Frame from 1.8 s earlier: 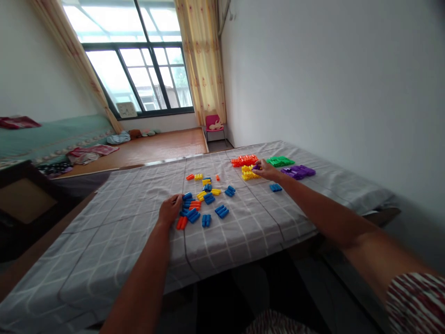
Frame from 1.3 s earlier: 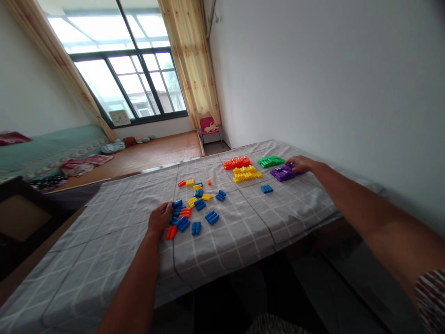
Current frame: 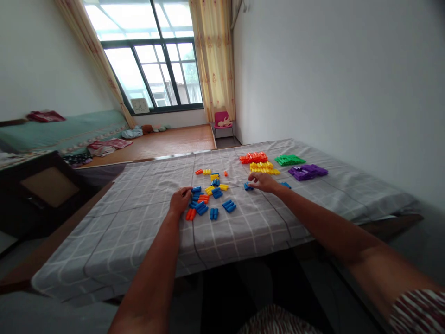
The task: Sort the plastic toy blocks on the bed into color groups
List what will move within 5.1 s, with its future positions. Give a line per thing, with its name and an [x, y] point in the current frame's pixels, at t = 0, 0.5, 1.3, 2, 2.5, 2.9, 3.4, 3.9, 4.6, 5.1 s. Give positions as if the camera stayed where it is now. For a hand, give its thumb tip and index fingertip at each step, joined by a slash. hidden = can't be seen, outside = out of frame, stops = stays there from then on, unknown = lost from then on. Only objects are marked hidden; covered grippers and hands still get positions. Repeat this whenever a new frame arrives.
blue toy block: [248, 186] [253, 184] [275, 187] stops
blue toy block: [217, 193] [217, 193] [217, 193] [217, 193] [226, 187] [260, 188] [262, 189] [268, 188] stops
blue toy block: [229, 206] [229, 206] [229, 206] [229, 206] [229, 206] [229, 206] [229, 206] [238, 197] [263, 189] [263, 189]
right hand: [249, 186]/[248, 182] [253, 188]/[250, 180] [276, 190]/[277, 180] [243, 194]/[239, 186] [226, 193]/[225, 189] [258, 192]/[254, 185] [254, 190]/[254, 183] [239, 202]/[234, 191] [239, 196]/[232, 186] [216, 188]/[214, 182]

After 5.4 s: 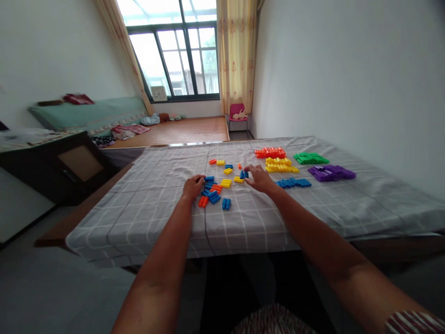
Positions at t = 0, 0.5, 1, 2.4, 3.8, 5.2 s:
blue toy block: [244, 174] [266, 184] stops
blue toy block: [209, 179] [209, 179] [209, 179] [269, 171] hidden hidden
blue toy block: [214, 198] [214, 198] [214, 198] [214, 198] [214, 196] [301, 181]
right hand: [246, 179]/[244, 173] [259, 187]/[254, 176] [214, 181]/[211, 176] [271, 177]/[266, 170] [214, 200]/[211, 193] [306, 182]/[299, 172]

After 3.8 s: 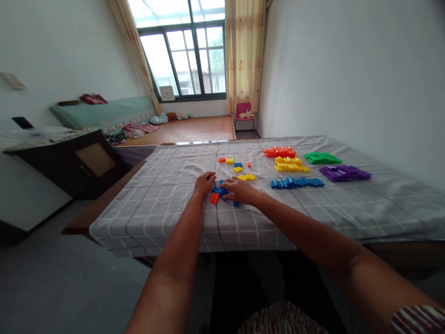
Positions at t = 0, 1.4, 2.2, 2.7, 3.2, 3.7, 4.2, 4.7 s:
blue toy block: [225, 193] [312, 181] hidden hidden hidden hidden hidden hidden
blue toy block: [220, 184] [220, 184] [220, 184] [220, 184] [222, 182] [239, 173] [256, 178] [258, 172]
orange toy block: [228, 185] [228, 185] [228, 185] [228, 185] [232, 182] [236, 180] [248, 180] [235, 174]
left hand: [213, 177]/[216, 174] [212, 176]/[214, 173] [213, 177]/[215, 174] [213, 177]/[215, 174] [214, 178]/[216, 175] [213, 177]/[215, 174] [214, 177]/[215, 174] [238, 174]/[236, 169]
right hand: [225, 197]/[221, 190] [317, 181]/[310, 171] [292, 195]/[291, 190] [278, 186]/[278, 183] [224, 186]/[222, 178] [238, 178]/[236, 169] [254, 183]/[253, 178] [260, 175]/[259, 171]

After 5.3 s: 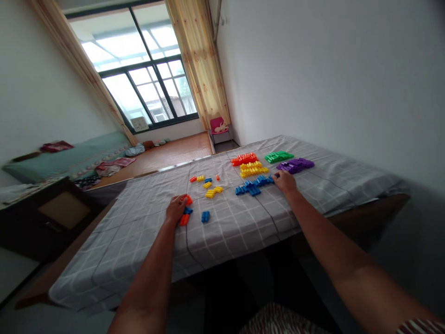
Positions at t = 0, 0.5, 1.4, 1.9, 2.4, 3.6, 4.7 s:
orange toy block: [188, 200] [194, 198] [222, 170] [236, 156] hidden hidden hidden
orange toy block: [193, 179] [193, 179] [193, 179] [193, 179] hidden [198, 168] [237, 152]
left hand: [186, 198]/[187, 195] [189, 198]/[188, 193] [223, 173]/[220, 170] [236, 160]/[236, 155] [211, 166]/[212, 164] [202, 170]/[201, 167] [238, 149]/[236, 147]
right hand: [272, 176]/[275, 176] [278, 173]/[278, 173] [282, 179]/[280, 177] [280, 180]/[278, 180] [282, 180]/[280, 179] [274, 174]/[271, 174] [272, 174]/[269, 174]

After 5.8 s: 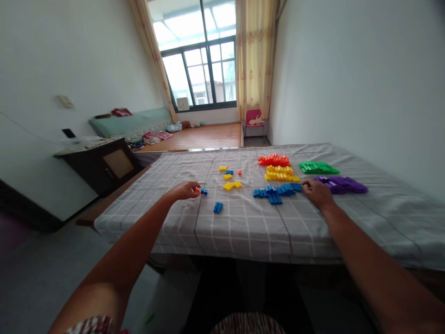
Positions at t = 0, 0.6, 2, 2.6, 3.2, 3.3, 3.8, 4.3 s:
orange toy block: [197, 191] [260, 154] [275, 153] [275, 151] hidden hidden hidden hidden
small orange toy block: [240, 173] [240, 173] [240, 173] [240, 173] [240, 173] [240, 173] [242, 168] [275, 154]
left hand: [200, 195]/[202, 189] [260, 154]/[261, 150] [279, 153]/[277, 152] [271, 153]/[277, 153] [232, 156]/[236, 157] [227, 163]/[231, 164] [243, 171]/[245, 168] [275, 158]/[277, 154]

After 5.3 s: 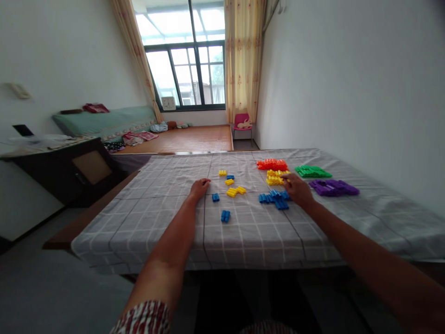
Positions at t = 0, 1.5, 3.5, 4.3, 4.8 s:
yellow toy block: [222, 173] [222, 173] [222, 173] [221, 174] [278, 172]
yellow toy block: [229, 182] [229, 182] [282, 173] hidden hidden
yellow toy block: [232, 192] [288, 174] hidden hidden hidden
right hand: [286, 182]/[281, 178] [284, 172]/[290, 174] [278, 176]/[278, 171] [221, 176]/[218, 172] [278, 174]/[276, 169]

